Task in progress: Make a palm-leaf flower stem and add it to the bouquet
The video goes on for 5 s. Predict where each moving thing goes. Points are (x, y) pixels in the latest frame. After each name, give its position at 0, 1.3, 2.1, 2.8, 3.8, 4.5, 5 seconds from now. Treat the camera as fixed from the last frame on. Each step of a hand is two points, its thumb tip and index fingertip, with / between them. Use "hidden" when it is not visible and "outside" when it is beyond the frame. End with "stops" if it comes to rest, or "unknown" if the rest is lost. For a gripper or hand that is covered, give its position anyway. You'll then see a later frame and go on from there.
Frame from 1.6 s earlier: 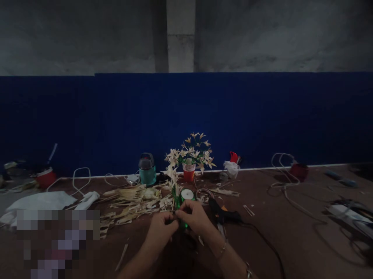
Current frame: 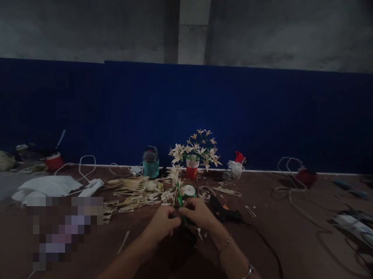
palm-leaf flower stem: (178, 194) (187, 192) (183, 193) (184, 192) (180, 194) stops

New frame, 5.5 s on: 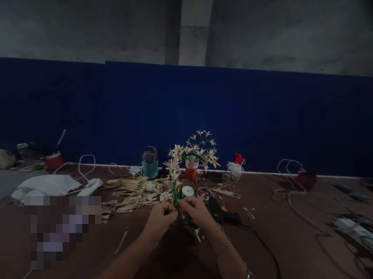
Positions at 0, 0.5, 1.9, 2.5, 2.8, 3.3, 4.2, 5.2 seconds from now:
palm-leaf flower stem: (175, 191) (178, 191) (165, 187) (162, 189) (163, 196) (171, 197) (171, 200) (168, 204)
left hand: (178, 213)/(175, 216) (179, 216)/(175, 220) (173, 206)/(174, 210) (173, 202)/(177, 203) (174, 210)/(174, 212) (171, 192)/(173, 193) (174, 198)/(178, 200) (171, 200)/(176, 201)
right hand: (179, 200)/(183, 210) (178, 208)/(184, 212) (176, 207)/(178, 210) (185, 207)/(182, 209) (184, 211)/(180, 213) (186, 199)/(183, 195) (181, 197)/(179, 196) (183, 196)/(180, 197)

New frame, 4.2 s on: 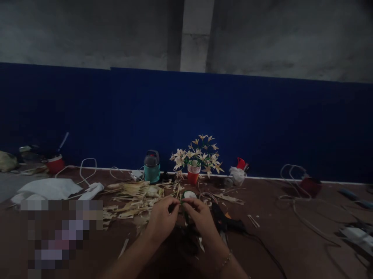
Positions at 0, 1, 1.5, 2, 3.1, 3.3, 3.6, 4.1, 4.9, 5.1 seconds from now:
palm-leaf flower stem: (174, 206) (172, 210) (171, 214) (170, 212) (159, 222) (159, 222) (163, 225) stops
black hot glue gun: (224, 219) (224, 219) (224, 219) (223, 217) (205, 208) (202, 207) (200, 211) (211, 203) (195, 220) (194, 220)
left hand: (178, 204)/(181, 206) (174, 206)/(179, 207) (174, 206)/(177, 206) (173, 205)/(177, 206) (169, 200)/(170, 202) (171, 199)/(172, 202) (176, 212)/(177, 215) (175, 209)/(175, 212) (173, 206)/(175, 211) (173, 207)/(175, 211)

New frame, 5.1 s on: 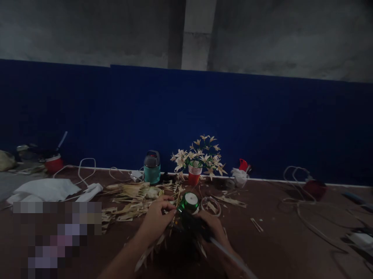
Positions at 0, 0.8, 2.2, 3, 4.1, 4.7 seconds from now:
black hot glue gun: (196, 226) (196, 226) (196, 226) (196, 226) (200, 223) (203, 219)
right hand: (198, 232)/(195, 228) (197, 229)/(199, 231) (196, 230)/(200, 232) (195, 229)/(196, 229) (198, 226)/(201, 229) (201, 222)/(201, 222)

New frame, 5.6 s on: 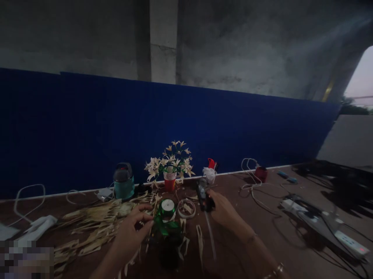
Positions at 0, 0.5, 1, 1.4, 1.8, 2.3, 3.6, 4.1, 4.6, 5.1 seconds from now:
palm-leaf flower stem: (140, 246) (144, 240) (151, 205) stops
black hot glue gun: (205, 197) (192, 208) (196, 210) stops
shiny green ribbon: (164, 226) (164, 226) (159, 208) (157, 208) (156, 208) stops
left hand: (154, 220)/(154, 225) (160, 216)/(160, 219) (151, 202)/(155, 204) (150, 202)/(155, 202) (150, 203)/(154, 203) (149, 203)/(153, 204) (147, 206)/(152, 208) (146, 206)/(152, 208) (146, 206)/(151, 208) (148, 208)/(149, 208)
right hand: (207, 205)/(204, 198) (188, 208)/(180, 202) (160, 205)/(164, 207) (156, 203)/(161, 207) (155, 204)/(161, 208) (155, 205)/(160, 207) (156, 207)/(154, 205) stops

